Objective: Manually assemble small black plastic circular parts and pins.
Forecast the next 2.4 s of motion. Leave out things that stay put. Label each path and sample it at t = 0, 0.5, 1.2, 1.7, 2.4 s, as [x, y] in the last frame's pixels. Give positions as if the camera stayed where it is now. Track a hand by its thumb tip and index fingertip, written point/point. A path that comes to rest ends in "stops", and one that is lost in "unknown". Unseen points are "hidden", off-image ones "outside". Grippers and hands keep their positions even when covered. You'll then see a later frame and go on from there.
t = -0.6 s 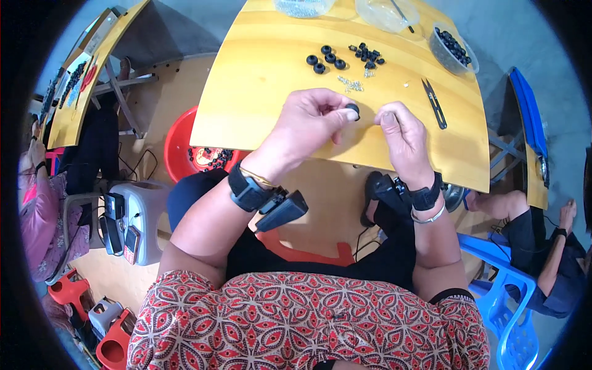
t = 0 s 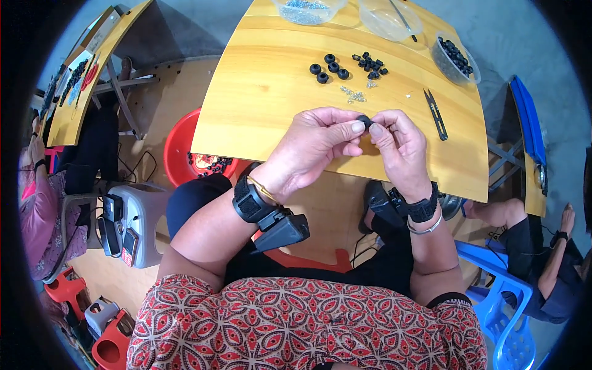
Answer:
left hand: [353, 120]/[358, 120] [352, 118]/[359, 130] [357, 122]/[368, 131] [357, 124]/[364, 137] [356, 123]/[365, 137]
right hand: [371, 129]/[372, 126] [372, 130]/[375, 126] [469, 66]/[473, 62] [384, 81]/[382, 78] [386, 80]/[387, 72]

